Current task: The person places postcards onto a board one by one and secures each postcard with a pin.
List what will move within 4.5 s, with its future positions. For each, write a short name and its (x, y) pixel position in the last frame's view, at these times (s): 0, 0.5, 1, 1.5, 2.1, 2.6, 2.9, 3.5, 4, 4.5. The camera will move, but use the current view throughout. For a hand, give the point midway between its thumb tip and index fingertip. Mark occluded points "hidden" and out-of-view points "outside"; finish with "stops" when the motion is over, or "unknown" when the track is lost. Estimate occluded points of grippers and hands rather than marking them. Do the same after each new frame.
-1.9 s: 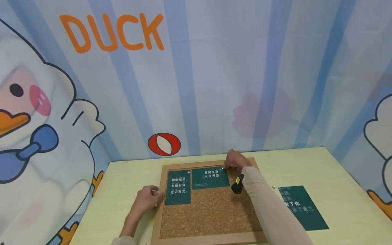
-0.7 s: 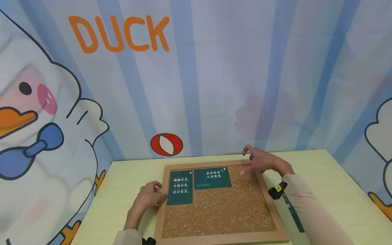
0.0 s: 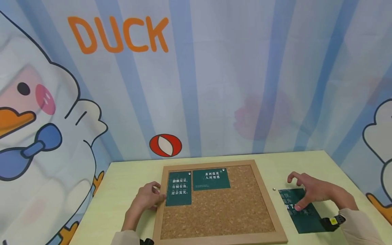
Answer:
green postcard with white and faded Chinese text: (303, 210) (303, 210) (304, 211) (306, 212) (305, 206) (305, 203) (295, 194) (263, 195) (253, 203) (252, 206)
right hand: (284, 188) (294, 195) unknown

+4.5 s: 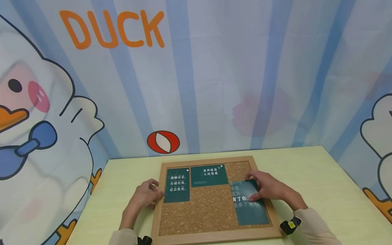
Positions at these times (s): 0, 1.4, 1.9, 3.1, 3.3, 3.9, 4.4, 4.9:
small round pushpin: (272, 185) (272, 185) (272, 185) (272, 185) (272, 185) (272, 185) (269, 185) (258, 181)
left hand: (164, 185) (164, 185) (163, 182) (237, 213) stops
right hand: (242, 185) (240, 187) (240, 186) (240, 186) (243, 182) (266, 183) (263, 180) (253, 177)

